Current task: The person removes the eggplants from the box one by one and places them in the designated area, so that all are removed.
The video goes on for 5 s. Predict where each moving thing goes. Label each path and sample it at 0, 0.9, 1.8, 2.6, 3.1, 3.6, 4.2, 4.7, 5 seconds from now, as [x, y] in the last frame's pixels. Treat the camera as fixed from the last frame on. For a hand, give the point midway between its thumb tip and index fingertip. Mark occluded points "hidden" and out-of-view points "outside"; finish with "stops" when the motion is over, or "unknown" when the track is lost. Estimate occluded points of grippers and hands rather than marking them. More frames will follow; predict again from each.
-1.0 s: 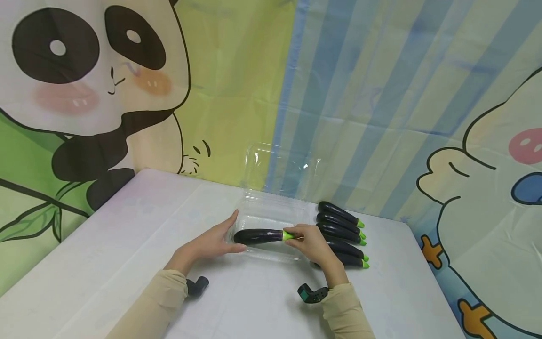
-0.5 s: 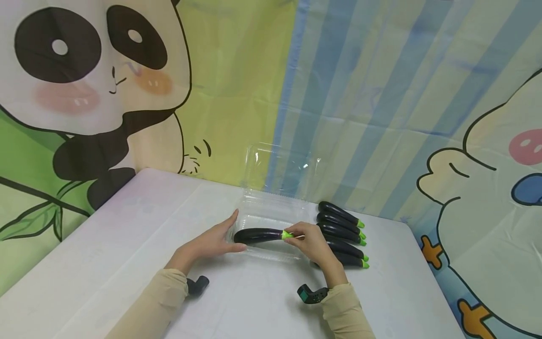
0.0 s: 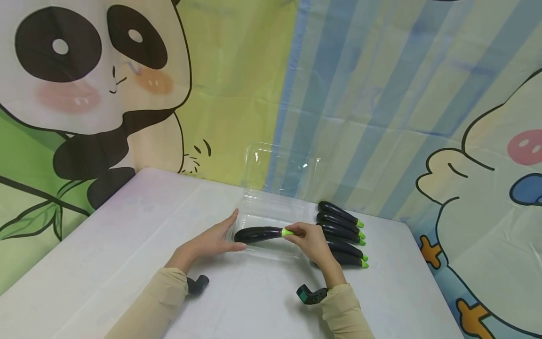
dark purple eggplant with green stem: [260, 234] [265, 230] [288, 223] [318, 221] [335, 225] [342, 228] [340, 233] stops
right hand: [283, 235] [288, 232] [314, 227] [345, 228] [363, 232] [370, 238] [366, 243] [363, 246] [363, 247]

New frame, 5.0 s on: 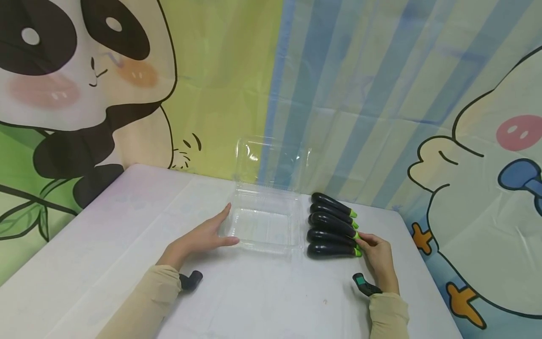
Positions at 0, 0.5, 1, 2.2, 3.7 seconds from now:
right hand: [356, 238] [357, 240] [359, 241] [356, 241] [356, 224]

